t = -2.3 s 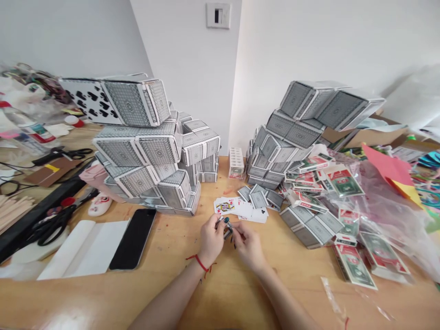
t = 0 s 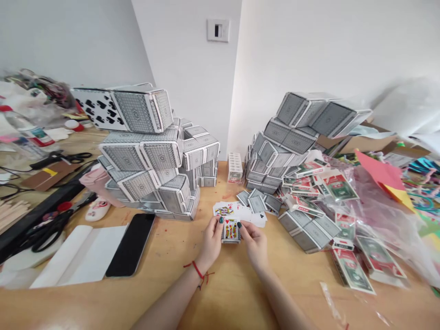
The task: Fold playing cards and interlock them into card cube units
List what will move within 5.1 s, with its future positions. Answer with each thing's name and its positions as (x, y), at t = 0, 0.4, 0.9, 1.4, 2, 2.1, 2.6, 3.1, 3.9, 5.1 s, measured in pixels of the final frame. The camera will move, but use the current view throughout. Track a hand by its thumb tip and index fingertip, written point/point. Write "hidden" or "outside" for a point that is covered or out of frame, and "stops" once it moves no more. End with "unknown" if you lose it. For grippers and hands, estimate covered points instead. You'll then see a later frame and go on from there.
folded playing card unit: (230, 231) (227, 233) (226, 239) (224, 240) (230, 232) (231, 231) (231, 230) (232, 230) (231, 226) (235, 232)
left hand: (222, 223)/(226, 221) (220, 226)/(222, 222) (220, 228)/(222, 229) (217, 227)/(222, 229) (228, 228)/(232, 227) (227, 228)/(231, 227) (221, 228)/(231, 226) (228, 230)/(231, 229) (222, 224)/(224, 219) (228, 229)/(235, 221)
right hand: (241, 226)/(236, 224) (235, 228)/(232, 226) (232, 232)/(231, 233) (229, 233)/(221, 241) (235, 234)/(228, 234) (236, 235)/(229, 231) (240, 234)/(230, 229) (238, 232)/(230, 229) (238, 228)/(235, 223) (238, 229)/(232, 225)

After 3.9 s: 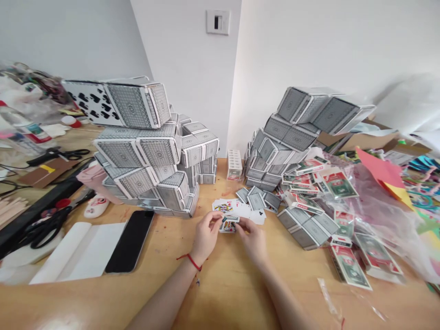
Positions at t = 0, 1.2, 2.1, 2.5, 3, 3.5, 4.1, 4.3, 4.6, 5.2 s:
folded playing card unit: (230, 224) (233, 229) (235, 226) (234, 226) (232, 228) (232, 229) (235, 229) (237, 227) (242, 221) (233, 220)
left hand: (221, 221)/(223, 216) (227, 226)/(233, 218) (233, 236)/(231, 236) (229, 237)/(229, 239) (228, 238)/(229, 240) (229, 240)/(233, 236) (229, 239)/(231, 243) (232, 239)/(233, 242) (234, 239)/(230, 240) (228, 229)/(228, 209)
right hand: (236, 226)/(234, 221) (237, 226)/(230, 223) (240, 221)/(235, 217) (239, 221)/(235, 216) (233, 228)/(232, 218) (232, 230)/(231, 220) (234, 229)/(235, 221) (233, 229)/(235, 219) (236, 227)/(243, 211) (234, 231)/(240, 210)

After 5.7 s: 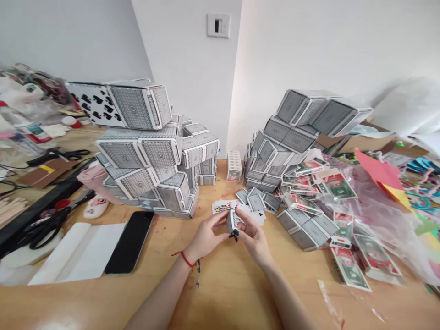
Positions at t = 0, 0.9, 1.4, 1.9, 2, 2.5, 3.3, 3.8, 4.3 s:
folded playing card unit: (232, 223) (232, 225) (231, 225) (229, 224) (229, 224) (233, 224) (266, 203) (253, 208) (242, 213)
right hand: (237, 232)/(237, 211) (238, 226)/(232, 222) (236, 226)/(230, 225) (234, 232)/(228, 221) (234, 233)/(228, 223) (237, 227)/(236, 233) (266, 214)/(266, 216) (257, 215)/(255, 222) (248, 219)/(246, 226)

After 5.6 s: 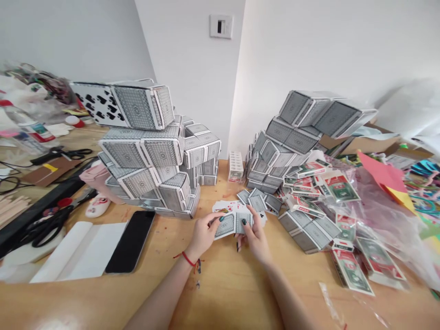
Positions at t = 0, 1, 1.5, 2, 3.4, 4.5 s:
folded playing card unit: (244, 223) (243, 229) (241, 230) (236, 232) (231, 216) (218, 221)
red queen playing card: (225, 225) (224, 230) (223, 231) (224, 232) (218, 209) (230, 213)
folded playing card unit: (258, 203) (258, 203) (258, 203) (258, 203) (257, 203) (253, 213)
right hand: (245, 222)/(247, 208) (244, 226)/(243, 224) (240, 227)/(240, 225) (236, 229)/(235, 226) (256, 219)/(257, 212) (256, 218)/(256, 213)

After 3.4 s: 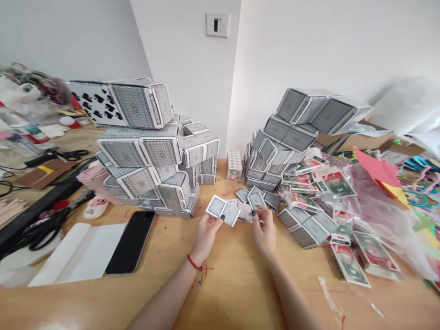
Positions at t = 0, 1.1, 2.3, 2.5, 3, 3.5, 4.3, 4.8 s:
folded playing card unit: (230, 214) (218, 220) (220, 228) (219, 228) (220, 228) (223, 231) (220, 232) (221, 235)
red queen playing card: (217, 207) (230, 211) (233, 224) (232, 226) (233, 227) (230, 230) hidden hidden
folded playing card unit: (256, 201) (252, 211) (247, 223) (247, 224) (245, 227) (239, 230) (238, 232) (239, 237)
left hand: (225, 218)/(223, 211) (220, 216)/(217, 212) (224, 223)/(226, 217) (224, 224)/(227, 219) (225, 224)/(229, 220) (226, 225)/(228, 224) (224, 223)/(224, 225) (226, 226)/(224, 229)
right hand: (256, 216)/(257, 210) (255, 215)/(255, 210) (245, 223)/(241, 214) (245, 224)/(240, 216) (241, 227)/(236, 219) (235, 230)/(232, 222) (232, 249)/(230, 222) (232, 251)/(229, 226)

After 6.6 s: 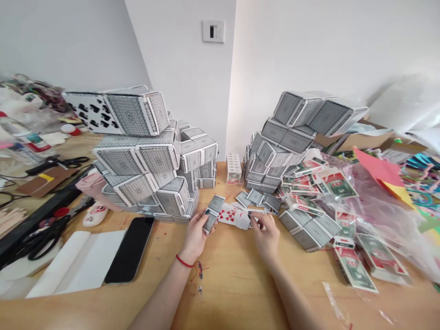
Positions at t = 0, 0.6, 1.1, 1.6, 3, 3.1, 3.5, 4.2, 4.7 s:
folded playing card unit: (209, 220) (212, 218) (213, 217) (213, 218) (214, 220) (217, 222) (219, 222) (223, 221) (225, 218)
folded playing card unit: (217, 204) (214, 202) (215, 200) (214, 201) (215, 202) (220, 204) (223, 205) (227, 204) (229, 203)
diamond face playing card: (241, 220) (233, 224) (234, 220) (249, 221) (231, 226) (230, 227) (230, 228) (229, 226) (230, 224)
left hand: (210, 215)/(210, 210) (213, 219)/(213, 208) (214, 219)/(213, 210) (213, 219)/(211, 212) (217, 220)/(214, 213) (219, 221)/(216, 214) (221, 223)/(219, 220) (222, 224)/(213, 218) (217, 219)/(214, 217)
right hand: (254, 219)/(250, 216) (245, 223)/(245, 215) (243, 222)/(244, 225) (251, 219)/(247, 220) (241, 233)/(235, 217) (241, 234)/(235, 219) (238, 230)/(235, 224) stops

